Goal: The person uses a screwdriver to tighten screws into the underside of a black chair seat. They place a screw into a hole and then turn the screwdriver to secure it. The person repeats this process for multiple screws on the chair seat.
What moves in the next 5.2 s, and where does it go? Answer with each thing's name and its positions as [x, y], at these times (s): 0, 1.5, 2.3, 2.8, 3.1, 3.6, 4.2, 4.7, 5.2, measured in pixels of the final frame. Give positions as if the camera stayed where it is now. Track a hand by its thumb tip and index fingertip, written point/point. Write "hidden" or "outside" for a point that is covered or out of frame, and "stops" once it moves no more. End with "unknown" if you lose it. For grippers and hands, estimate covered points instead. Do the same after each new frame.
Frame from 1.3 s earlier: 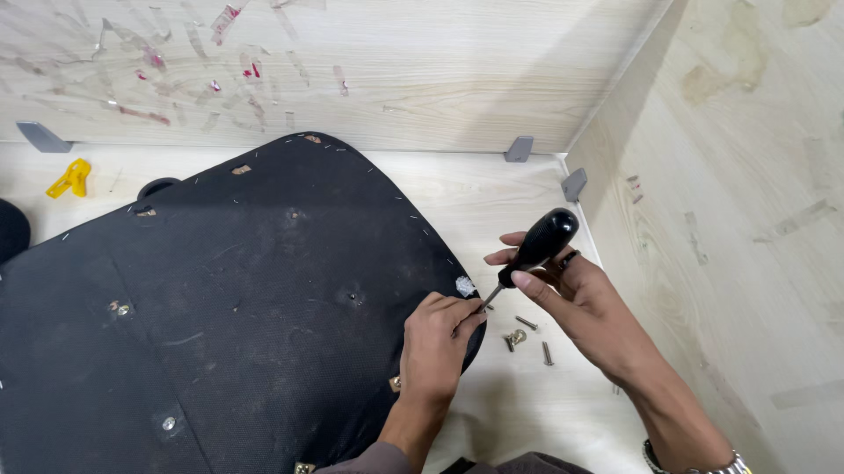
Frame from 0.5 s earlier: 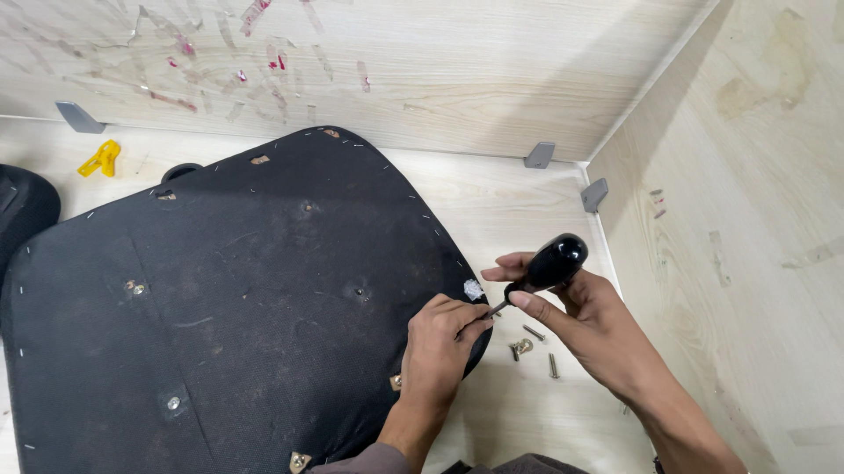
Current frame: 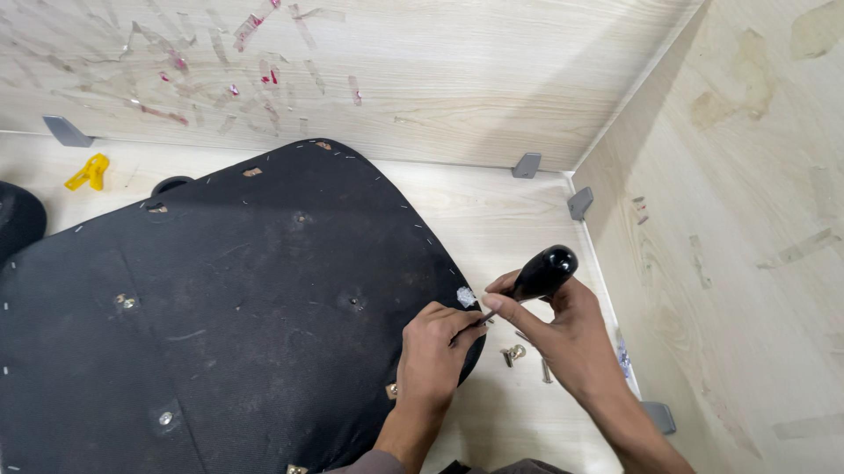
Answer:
left hand: [481, 326]/[479, 316] [484, 331]/[483, 316] [489, 343]/[487, 326] stops
right hand: [490, 302]/[497, 297] [497, 305]/[521, 304] [516, 321]/[514, 306] [500, 326]/[504, 294] [502, 318]/[503, 303] [510, 317]/[499, 295] [508, 316]/[494, 295] [494, 313]/[515, 303] [518, 318]/[507, 300]

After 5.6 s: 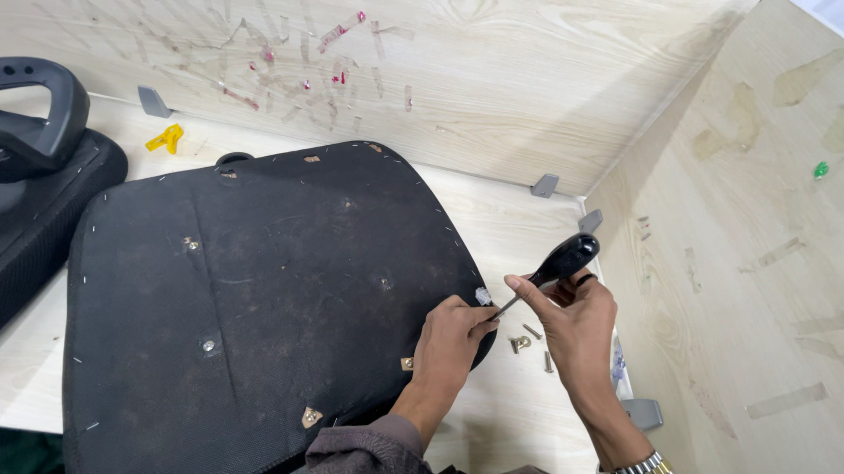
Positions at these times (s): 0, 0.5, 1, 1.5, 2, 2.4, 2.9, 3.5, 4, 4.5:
black-handled screwdriver: [561, 262] [555, 281] [554, 272] [557, 276] [566, 275] [553, 264] [557, 272] [556, 272] [556, 265] [566, 267]
right hand: [511, 283]/[530, 288] [520, 302]/[511, 283] [502, 284]/[524, 293] [514, 297]/[511, 283] [527, 291]/[524, 272] [511, 286]/[524, 280] [519, 297]/[520, 267] [503, 280]/[523, 282] [515, 285]/[513, 273] [521, 284]/[522, 272]

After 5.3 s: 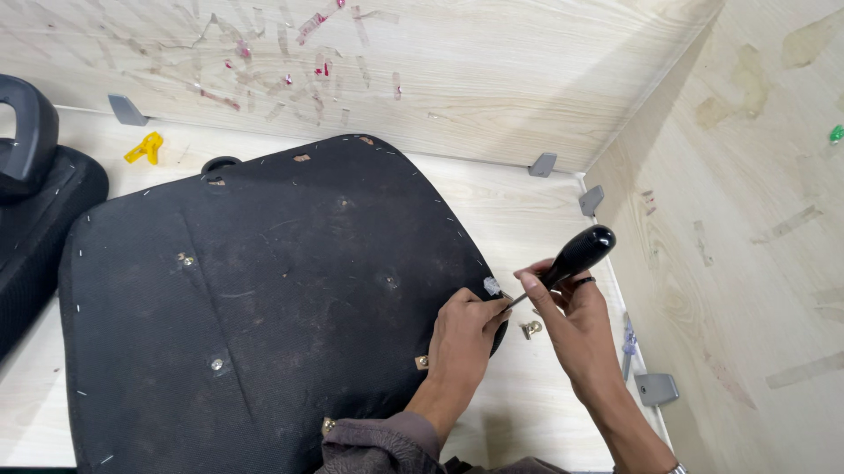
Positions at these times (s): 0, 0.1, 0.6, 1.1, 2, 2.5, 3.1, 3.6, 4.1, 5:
black-handled screwdriver: [576, 255] [570, 252] [567, 258] [583, 265] [570, 270] [567, 256] [552, 269] [542, 258] [539, 245] [555, 253]
right hand: [522, 280]/[528, 278] [538, 279]/[530, 259] [524, 284]/[525, 272] [526, 280]/[535, 277] [529, 295]/[524, 282] [522, 278]/[521, 270] [514, 298]/[522, 278] [506, 282]/[516, 265] [515, 277]/[510, 260] [529, 281]/[520, 268]

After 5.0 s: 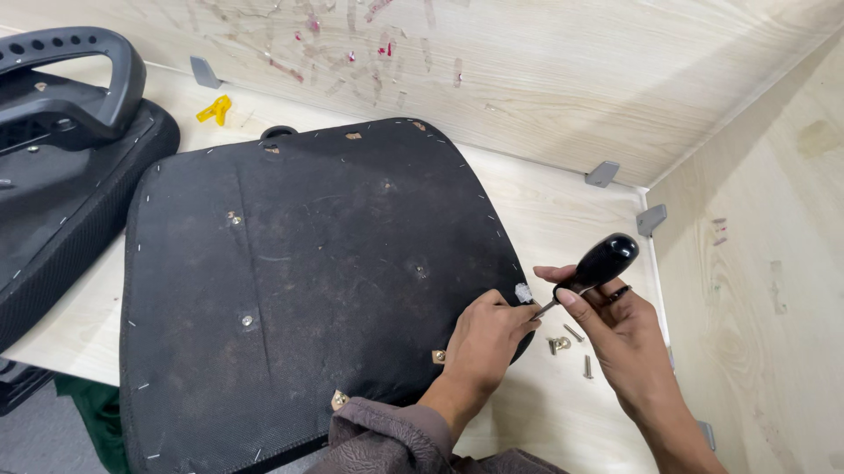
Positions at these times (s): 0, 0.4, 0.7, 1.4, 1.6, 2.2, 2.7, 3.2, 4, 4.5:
black-handled screwdriver: [597, 266] [602, 266] [611, 270] [620, 272] [625, 276] [603, 278] [598, 263] [603, 270] [574, 254] [569, 256]
right hand: [565, 292]/[557, 277] [553, 292]/[556, 286] [567, 298]/[561, 276] [579, 300]/[566, 284] [575, 298]/[575, 288] [565, 303]/[552, 286] [541, 282]/[567, 278] [549, 289]/[553, 272] [540, 287]/[543, 275] [546, 292]/[542, 276]

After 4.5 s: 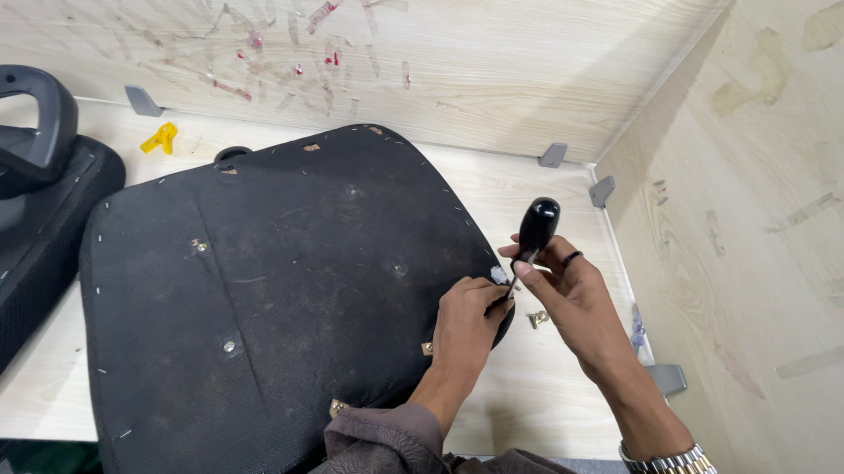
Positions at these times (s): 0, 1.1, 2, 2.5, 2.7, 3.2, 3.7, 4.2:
black-handled screwdriver: [534, 233] [565, 240] [577, 238] [561, 233] [553, 234] [579, 248] [587, 252] [596, 251]
right hand: [518, 269]/[512, 256] [522, 265]/[531, 253] [520, 236]/[557, 254] [529, 197]/[537, 242] [512, 225]/[529, 245] [536, 268]/[525, 263] [537, 262]/[533, 256] [547, 272]/[552, 265]

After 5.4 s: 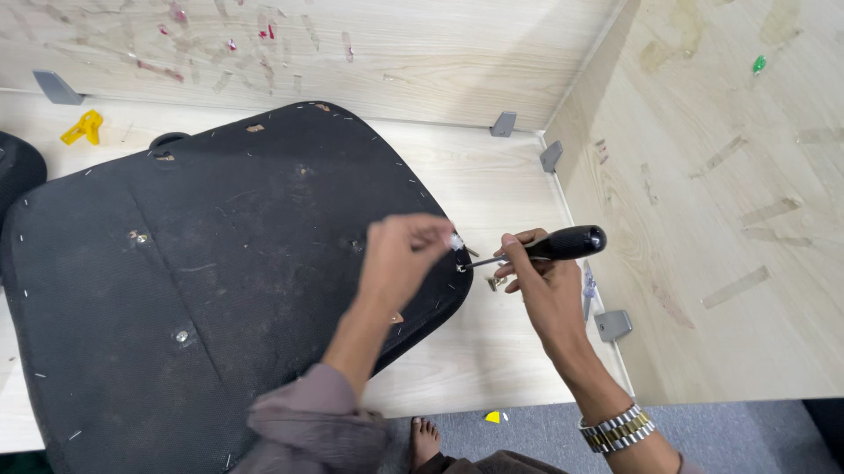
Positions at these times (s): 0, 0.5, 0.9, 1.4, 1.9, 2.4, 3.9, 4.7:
black-handled screwdriver: [559, 245] [582, 265] [619, 283] [550, 276] [464, 219] [475, 212] [496, 301] [503, 306]
black chair seat: [229, 266] [229, 266] [229, 266] [229, 266] [229, 266] [229, 266] [246, 273] [229, 258]
right hand: [507, 239]/[502, 248] [529, 252]/[520, 255] [571, 255]/[556, 263] [519, 278]/[508, 281] [448, 228]/[460, 229] [458, 221]/[467, 236] [469, 303]/[481, 326] [478, 306]/[482, 325]

